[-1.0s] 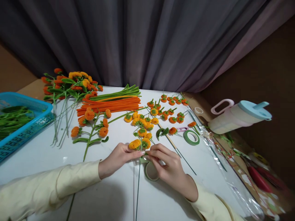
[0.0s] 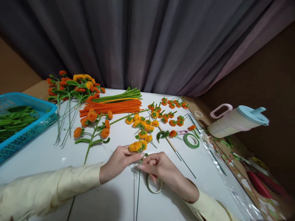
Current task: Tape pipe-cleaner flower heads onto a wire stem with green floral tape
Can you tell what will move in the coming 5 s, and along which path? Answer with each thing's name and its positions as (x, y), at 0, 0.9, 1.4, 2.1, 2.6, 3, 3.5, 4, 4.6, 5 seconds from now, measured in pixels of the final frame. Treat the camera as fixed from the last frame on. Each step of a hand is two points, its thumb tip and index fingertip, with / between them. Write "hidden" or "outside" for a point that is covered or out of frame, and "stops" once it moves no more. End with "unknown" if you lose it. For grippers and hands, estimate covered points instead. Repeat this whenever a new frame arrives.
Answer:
thin roll of green floral tape: (155, 182) (153, 178) stops
small green pipe-cleaner leaf: (145, 157) (144, 157) (143, 159) (143, 160) (143, 162) (143, 162) (142, 161) (140, 163) (141, 158) (141, 159)
left hand: (144, 155)/(142, 163) (144, 154)/(146, 159) (145, 154)/(146, 160) (145, 156)/(144, 159) (146, 158)/(142, 160) (146, 158)/(140, 158) (145, 157)/(140, 153) (142, 145)/(141, 152) (148, 151)/(139, 155) (146, 155)/(141, 158)
right hand: (137, 165)/(142, 171) (148, 158)/(141, 156) (151, 159)/(143, 163) (151, 163)/(143, 166) (149, 162)/(144, 168) (149, 162)/(145, 170) (148, 162)/(140, 166) (147, 163)/(141, 170) (147, 158)/(140, 160) (146, 159)/(140, 161)

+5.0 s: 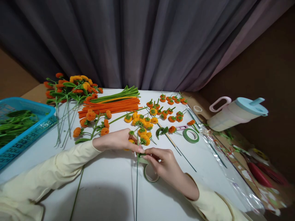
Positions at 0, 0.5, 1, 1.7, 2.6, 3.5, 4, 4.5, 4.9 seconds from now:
right hand: (145, 155)/(140, 157) (144, 155)/(139, 158) (142, 157)/(143, 154) (144, 156)/(141, 161) (134, 165)/(140, 164) (136, 163)/(144, 167) (143, 157)/(142, 156) (154, 156)/(144, 158) (151, 156)/(143, 160)

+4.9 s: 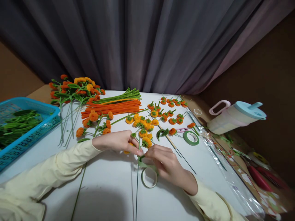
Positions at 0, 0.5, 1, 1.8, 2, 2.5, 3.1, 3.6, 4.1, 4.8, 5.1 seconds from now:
wire stem with yellow pipe-cleaner flowers: (138, 160) (138, 160) (138, 160) (138, 159) (138, 159) (138, 160) (139, 159) (140, 160) (141, 160) (142, 163) (141, 166)
small green pipe-cleaner leaf: (142, 158) (142, 158) (142, 157) (143, 155) (143, 155) (147, 149) hidden hidden hidden hidden hidden
left hand: (143, 156)/(138, 158) (142, 158)/(138, 158) (143, 159)/(139, 158) (142, 159)/(138, 158) (143, 159)/(137, 159) (144, 153)/(138, 159) (143, 152)/(136, 159) (144, 151)/(137, 157) (141, 144)/(144, 153) (137, 158)/(143, 156) (144, 161)/(146, 165)
right hand: (152, 157)/(144, 161) (150, 159)/(145, 165) (152, 160)/(145, 166) (146, 160)/(143, 154) (143, 160)/(143, 158) (154, 150)/(149, 152) (135, 162)/(141, 166) (136, 161)/(144, 166) (139, 160)/(144, 166) (142, 166)/(145, 170) (140, 170)/(145, 174)

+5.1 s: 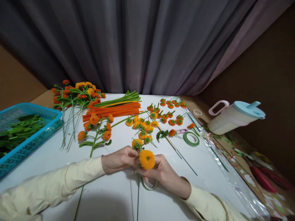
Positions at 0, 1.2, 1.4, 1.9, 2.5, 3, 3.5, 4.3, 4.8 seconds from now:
left hand: (142, 163)/(145, 166) (145, 154)/(148, 164) (144, 155)/(144, 162) (145, 157)/(145, 161) (145, 158)/(143, 161) (145, 160)/(138, 170) (147, 162)/(145, 171) (146, 159)/(147, 148) (132, 140)/(138, 135)
right hand: (139, 171)/(144, 175) (138, 165)/(140, 173) (138, 164)/(141, 173) (139, 166)/(140, 173) (140, 166)/(141, 172) (141, 169)/(138, 172) (141, 171)/(144, 176) (139, 167)/(144, 177) (140, 172)/(141, 177)

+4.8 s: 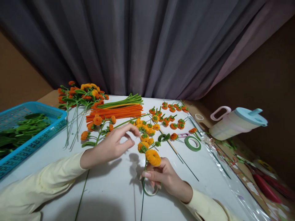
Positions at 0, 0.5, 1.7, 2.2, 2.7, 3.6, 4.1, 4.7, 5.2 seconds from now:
wire stem with yellow pipe-cleaner flowers: (146, 168) (145, 169) (139, 158) (139, 160) (139, 159) (139, 165) stops
left hand: (136, 142)/(141, 138) (147, 149)/(145, 156) (126, 142)/(136, 146) (128, 144)/(137, 145) (132, 147)/(134, 141) (139, 165)/(142, 156) (139, 164)/(141, 160) (142, 158)/(143, 157) (137, 150)/(138, 151)
right hand: (143, 174)/(143, 180) (143, 175)/(145, 181) (136, 164)/(137, 175) (136, 164)/(135, 171) (137, 165)/(134, 172) (137, 169)/(133, 173) (138, 170)/(146, 177) (138, 167)/(143, 175) (138, 169)/(141, 178)

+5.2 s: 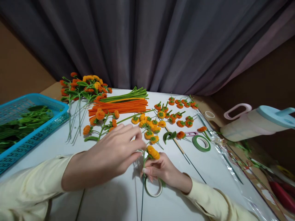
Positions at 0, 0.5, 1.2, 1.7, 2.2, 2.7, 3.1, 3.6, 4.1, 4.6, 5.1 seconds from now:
left hand: (141, 150)/(143, 152) (145, 163)/(140, 172) (138, 162)/(139, 156) (146, 170)/(144, 162) (145, 162)/(140, 160) (148, 162)/(141, 163) (147, 165)/(140, 163) (147, 165)/(140, 165) (148, 165)/(142, 165) (147, 162)/(145, 162) (145, 158)/(141, 157)
right hand: (142, 171)/(144, 179) (142, 176)/(151, 183) (142, 175)/(146, 182) (142, 176)/(142, 182) (142, 170)/(140, 178) (140, 168)/(148, 185) (143, 171)/(139, 179) (143, 172)/(138, 178) (144, 173)/(137, 176) (143, 169)/(135, 172) (141, 165)/(138, 173)

